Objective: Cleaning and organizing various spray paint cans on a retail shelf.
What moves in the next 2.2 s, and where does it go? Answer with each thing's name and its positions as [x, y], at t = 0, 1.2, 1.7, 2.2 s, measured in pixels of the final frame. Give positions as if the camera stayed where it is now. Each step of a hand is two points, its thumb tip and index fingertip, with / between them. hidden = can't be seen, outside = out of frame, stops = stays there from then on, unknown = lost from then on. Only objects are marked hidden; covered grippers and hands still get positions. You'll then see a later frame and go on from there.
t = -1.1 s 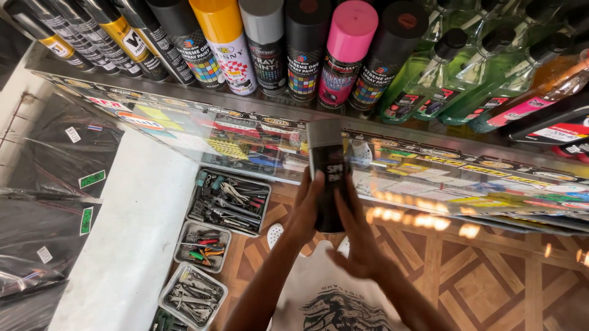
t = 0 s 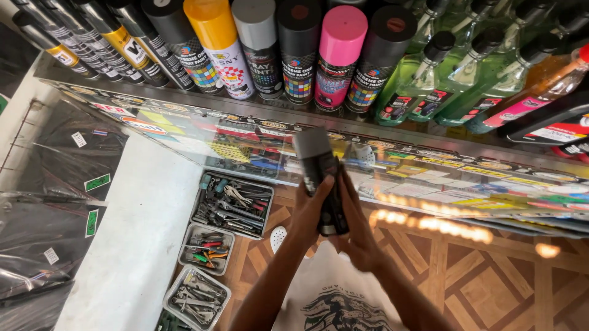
black spray paint can with gray cap: [321, 181] [325, 188] [339, 212] [325, 215]
dark cleaning cloth: hidden [377, 191] [372, 164] hidden
left hand: [331, 183]/[327, 176] [339, 207]/[326, 174] [355, 231]/[348, 209] [324, 246]/[321, 210]
right hand: [327, 234]/[337, 180] [387, 211]/[379, 182] [342, 231]/[364, 164] [334, 221]/[326, 192]

